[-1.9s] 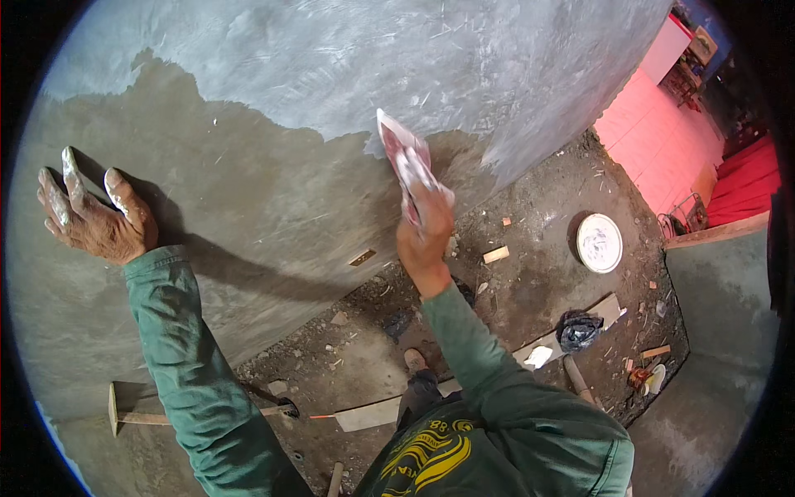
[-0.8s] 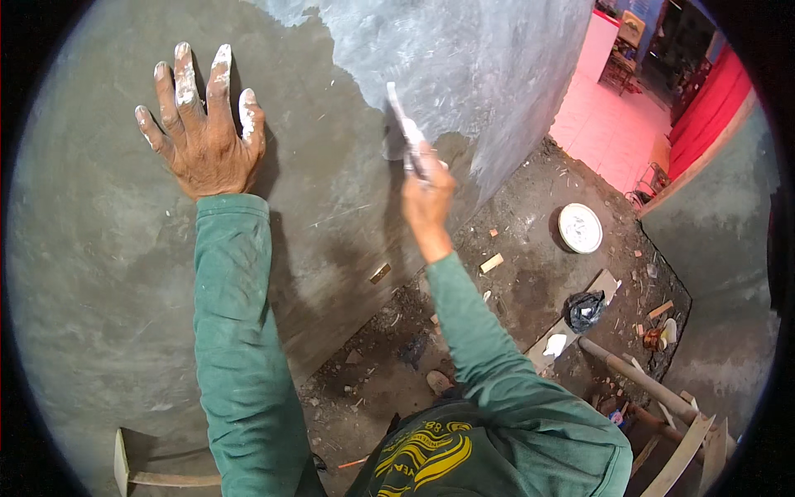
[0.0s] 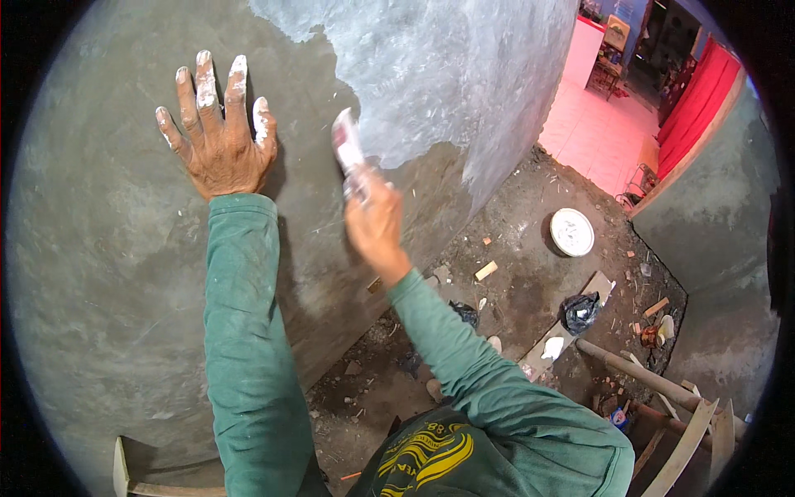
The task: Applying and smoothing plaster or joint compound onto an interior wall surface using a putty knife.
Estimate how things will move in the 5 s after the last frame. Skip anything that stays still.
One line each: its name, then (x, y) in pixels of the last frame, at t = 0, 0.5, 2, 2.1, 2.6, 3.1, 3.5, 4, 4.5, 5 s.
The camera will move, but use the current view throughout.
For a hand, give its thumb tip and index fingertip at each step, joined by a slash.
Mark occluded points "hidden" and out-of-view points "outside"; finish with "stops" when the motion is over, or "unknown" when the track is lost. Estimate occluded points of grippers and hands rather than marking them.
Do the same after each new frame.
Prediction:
red plastic putty scraper: (349, 149) (460, 290) (546, 20) outside (445, 188) (601, 254) (623, 347) (628, 246) (603, 308) (597, 275)
left hand: (257, 104)/(246, 67) (241, 106)/(234, 68) (330, 223)/(293, 215) (331, 224)/(293, 217) (337, 221)/(294, 224) (325, 223)/(278, 231) (380, 266)/(358, 269) (508, 257)/(494, 260) (539, 243)/(539, 257) (533, 247)/(539, 260)
right hand: (360, 191)/(353, 167) (475, 313)/(474, 298) (568, 57)/(560, 36) outside (458, 200)/(445, 191) (600, 261)/(605, 257) (627, 333)/(633, 337) (639, 247)/(635, 246) (612, 306)/(610, 307) (606, 275)/(603, 276)

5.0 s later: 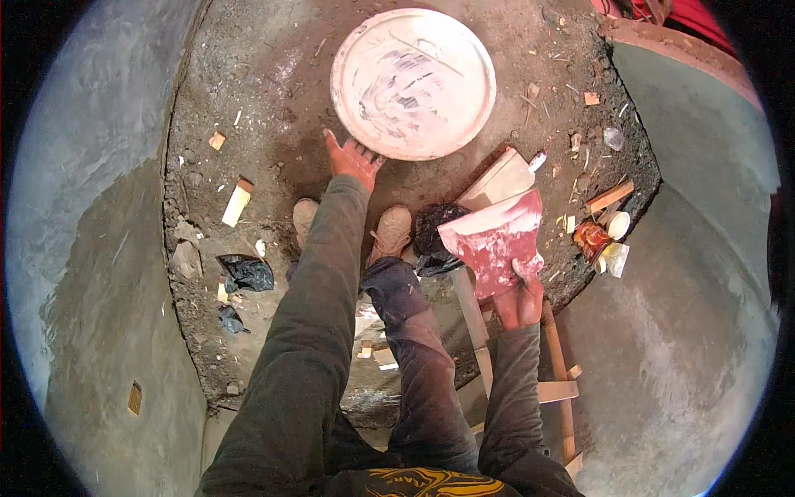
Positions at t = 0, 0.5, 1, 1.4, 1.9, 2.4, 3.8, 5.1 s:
red plastic putty scraper: (497, 242) (470, 164) (395, 124) (386, 124) (386, 125) (364, 165) (377, 143) outside
round white plaster bucket lid: (412, 84) (370, 139) (366, 142) (365, 141) (358, 143) (353, 144) (342, 148) (327, 194)
left hand: (324, 129)/(359, 130) (300, 190)/(333, 186) (320, 194)/(327, 193) (325, 193)/(329, 193) (324, 194)/(331, 191) (327, 193)/(333, 191) (324, 193)/(331, 190) (196, 430)/(195, 425)
right hand: (519, 264)/(514, 241) (493, 180)/(490, 163) (417, 147)/(407, 131) (395, 142)/(385, 123) (394, 147)/(385, 135) (391, 187)/(377, 172) (378, 161)/(372, 149) outside

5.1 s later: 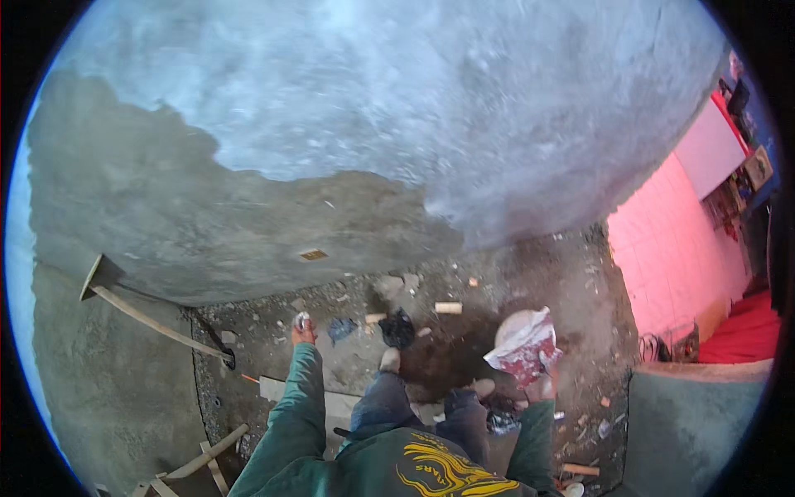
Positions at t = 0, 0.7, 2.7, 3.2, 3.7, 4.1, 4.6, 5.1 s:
red plastic putty scraper: (525, 348) (401, 342) (432, 229) (400, 241) (348, 245) (319, 246) (268, 251) (365, 252)
left hand: (305, 316)/(303, 314) (126, 181)/(120, 169) unknown
right hand: (544, 357)/(541, 343) (409, 356)/(411, 343) (427, 243)/(436, 231) (394, 256)/(401, 242) (342, 256)/(349, 241) (312, 255)/(322, 247) (264, 265)/(271, 252) (365, 258)/(369, 257)

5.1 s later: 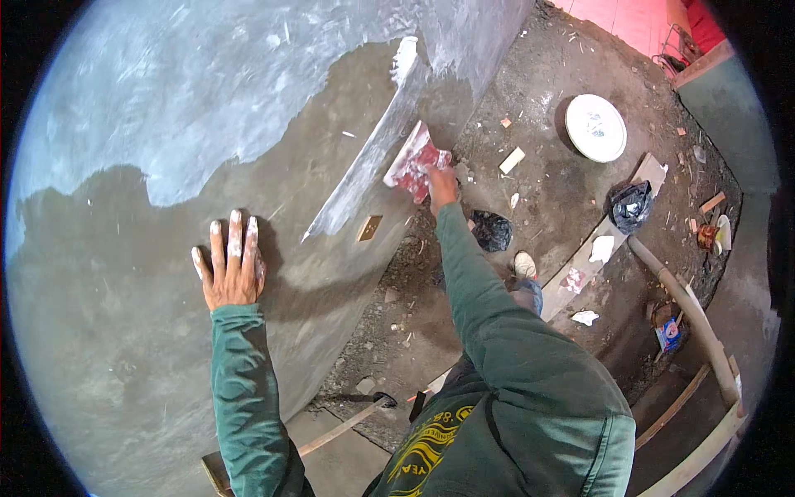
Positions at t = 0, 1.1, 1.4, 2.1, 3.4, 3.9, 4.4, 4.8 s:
red plastic putty scraper: (417, 163) (442, 129) (442, 96) (438, 14) (477, 70) (461, 32) (486, 47) (424, 90)
left hand: (252, 253)/(252, 220) (264, 254)/(263, 222) (260, 266)/(259, 233) (264, 258)/(264, 223) (268, 255)/(267, 224) (264, 264)/(263, 231) (271, 259)/(271, 225) (251, 281)/(249, 247)
right hand: (425, 166)/(425, 164) (449, 125)/(444, 123) (452, 91)/(446, 90) (440, 19)/(438, 18) (489, 71)/(480, 70) (466, 35)/(461, 33) (497, 51)/(492, 49) (425, 92)/(417, 85)

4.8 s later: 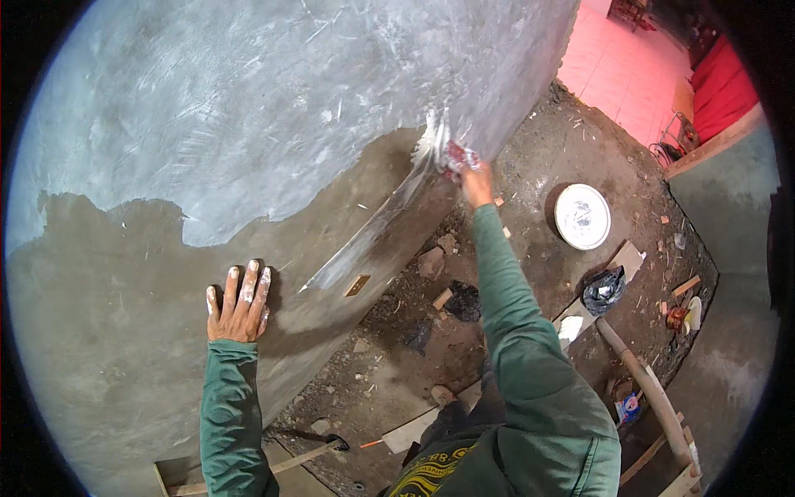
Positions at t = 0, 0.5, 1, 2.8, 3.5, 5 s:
red plastic putty scraper: (457, 159) (478, 178) (436, 205) (382, 201) (455, 155) (454, 184)
left hand: (259, 304)/(266, 273) (260, 301)/(261, 272) (241, 304)/(242, 279) (236, 302)/(231, 275) unknown
right hand: (458, 162)/(452, 152) (488, 189)/(485, 178) (446, 210)/(443, 200) (384, 235)/(389, 212) (460, 178)/(462, 161) (456, 200)/(458, 187)

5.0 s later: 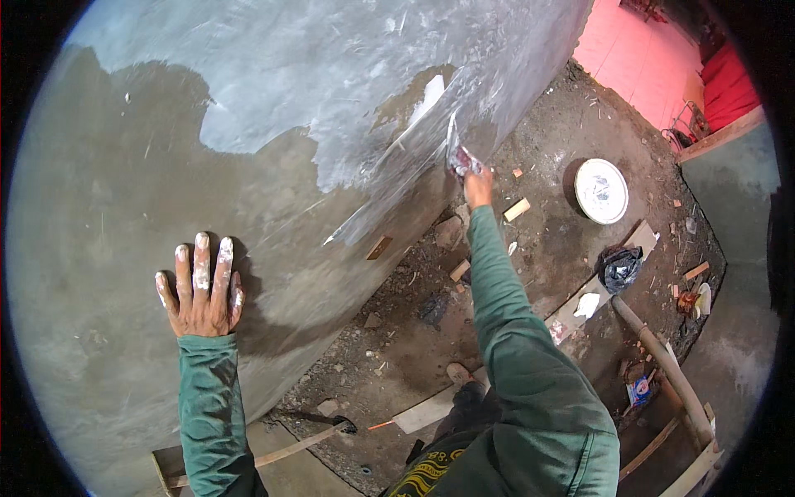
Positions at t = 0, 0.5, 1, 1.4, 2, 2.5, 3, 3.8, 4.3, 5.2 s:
red plastic putty scraper: (461, 153) (413, 208) (354, 248) (456, 183) (475, 124) (415, 136) (493, 109) (385, 119) (577, 205) (611, 222)
left hand: (231, 272)/(225, 242) (241, 265)/(240, 228) (242, 263)/(240, 225) (240, 275)/(238, 240) (241, 274)/(243, 241) (245, 270)/(245, 234) (244, 275)/(245, 240) (252, 274)/(247, 233) (232, 271)/(230, 240) (484, 343)/(469, 330)
right hand: (464, 168)/(465, 156) (417, 226)/(412, 207) (361, 265)/(356, 248) (477, 189)/(467, 181) (494, 125)/(484, 116) (421, 155)/(420, 146) (507, 117)/(504, 108) (397, 149)/(397, 116) (604, 215)/(596, 199) (619, 230)/(619, 229)

